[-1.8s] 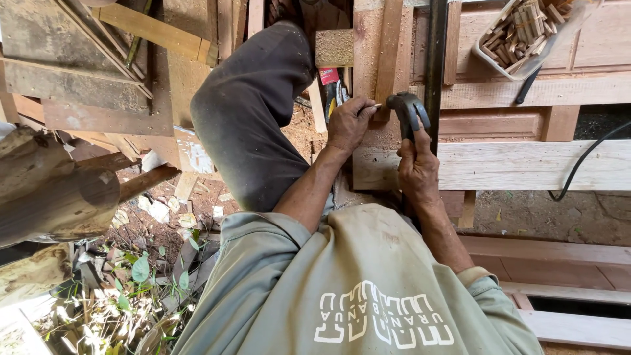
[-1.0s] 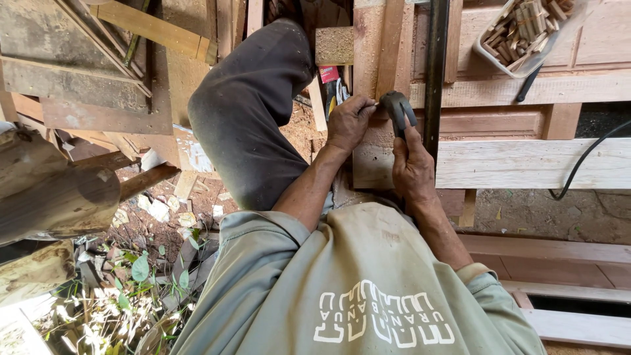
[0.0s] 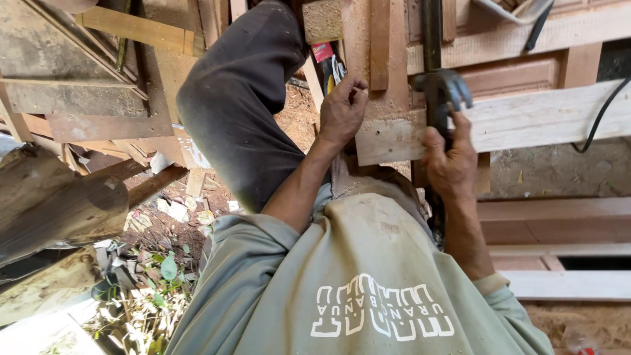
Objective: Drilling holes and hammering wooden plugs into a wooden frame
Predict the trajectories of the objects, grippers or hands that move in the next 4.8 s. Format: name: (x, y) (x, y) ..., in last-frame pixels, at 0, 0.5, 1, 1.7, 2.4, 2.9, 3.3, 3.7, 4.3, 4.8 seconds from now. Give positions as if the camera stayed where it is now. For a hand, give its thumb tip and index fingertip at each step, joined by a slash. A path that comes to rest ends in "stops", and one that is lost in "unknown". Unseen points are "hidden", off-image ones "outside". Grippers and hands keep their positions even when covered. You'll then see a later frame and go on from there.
black claw hammer: (440, 106) (481, 147) (476, 160) (412, 161) (403, 155) (396, 160) (460, 212) (435, 182) (465, 206) (436, 176)
small wooden plug: (373, 102) (373, 127) (379, 127) hidden hidden hidden (375, 142) stops
left hand: (364, 90)/(367, 86) (380, 130)/(381, 125) (383, 131)/(383, 127) (385, 139)/(384, 131) (383, 137)/(380, 134) (357, 113)/(366, 130) (361, 124)/(360, 117) (358, 116)/(373, 129) (363, 120)/(375, 126) (358, 116)/(368, 120)
right hand: (430, 127)/(445, 104) (466, 165)/(476, 152) (460, 181)/(477, 165) (414, 190)/(420, 167) (408, 186)/(409, 164) (397, 185)/(396, 163) (430, 234)/(421, 215) (424, 208)/(408, 204) (412, 201)/(405, 188) (431, 211)/(444, 190)

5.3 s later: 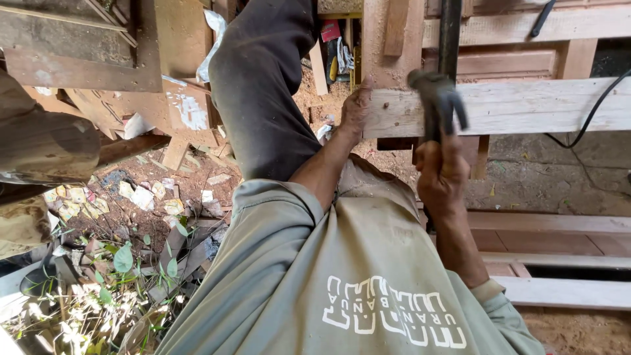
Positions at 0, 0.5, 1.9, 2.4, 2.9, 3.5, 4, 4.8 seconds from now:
black claw hammer: (437, 108) (435, 108) (409, 109) (420, 116) (469, 108) (489, 99) (487, 108) (489, 108)
left hand: (375, 74)/(380, 92) (375, 73)/(381, 91) (367, 70)/(375, 82) (358, 67)/(374, 77) (368, 66)/(367, 79) (336, 77)/(328, 80) (387, 77)/(367, 88) (388, 78)/(363, 83)
right hand: (434, 145)/(438, 116) (432, 146)/(441, 116) (410, 142)/(414, 118) (416, 151)/(426, 127) (460, 132)/(481, 116) (482, 110)/(497, 103) (476, 117)/(495, 110) (479, 117)/(498, 113)

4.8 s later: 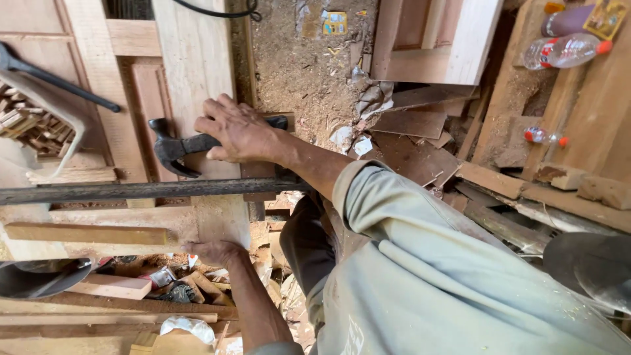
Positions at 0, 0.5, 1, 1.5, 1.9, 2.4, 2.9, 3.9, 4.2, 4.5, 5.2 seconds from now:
clear plastic bottle: (564, 51) (564, 51) (564, 51) (564, 51) (559, 53) (502, 19) (397, 131) (370, 158) (366, 240) (382, 297) (347, 342)
red bottle cap: (604, 46) (604, 46) (604, 46) (604, 46) (593, 52) (567, 7) (478, 99) (343, 127) (299, 193) (271, 192) hidden
left hand: (183, 240)/(198, 234) (185, 245)/(200, 237) (239, 282)/(248, 271) (304, 272)/(295, 270) (353, 204)/(331, 208) (359, 235)/(354, 233) (401, 212)/(324, 202) (413, 150)/(359, 188) (387, 233)/(369, 278) (386, 295)/(393, 336) (335, 354)/outside
right hand: (210, 156)/(205, 132) (375, 140)/(371, 137) (472, 183)/(468, 165) (598, 51)/(624, 44) (590, 53)/(599, 51) (566, 6)/(566, 6) (480, 109)/(475, 88) (360, 131)/(337, 137) (297, 199)/(298, 201) (267, 202)/(267, 201) (221, 231)/(227, 228)

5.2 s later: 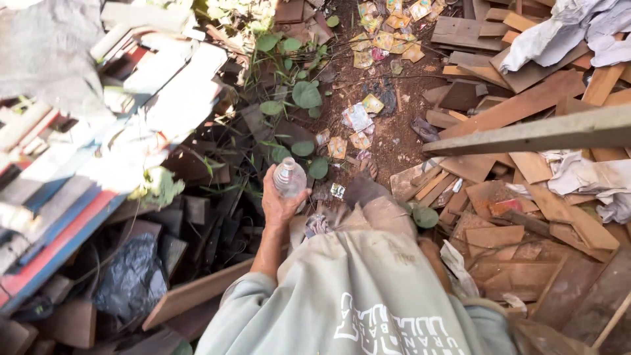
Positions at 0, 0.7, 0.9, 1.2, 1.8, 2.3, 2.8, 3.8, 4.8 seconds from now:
clear plastic bottle: (289, 178) (303, 67) (317, 29) outside outside (411, 8) outside (322, 59) (406, 248)
red bottle cap: hidden hidden hidden (472, 77) outside outside outside (314, 71) (395, 278)
left hand: (309, 191)/(272, 165) (324, 64)/(284, 56) (337, 30)/(297, 11) outside outside (398, 3)/outside outside (304, 41)/(339, 72) (396, 231)/(434, 275)
right hand: (421, 227)/(414, 225) (466, 121)/(466, 123) (460, 115)/(464, 123) (467, 63)/(466, 61) outside outside outside (319, 57)/(308, 69) (402, 272)/(395, 278)

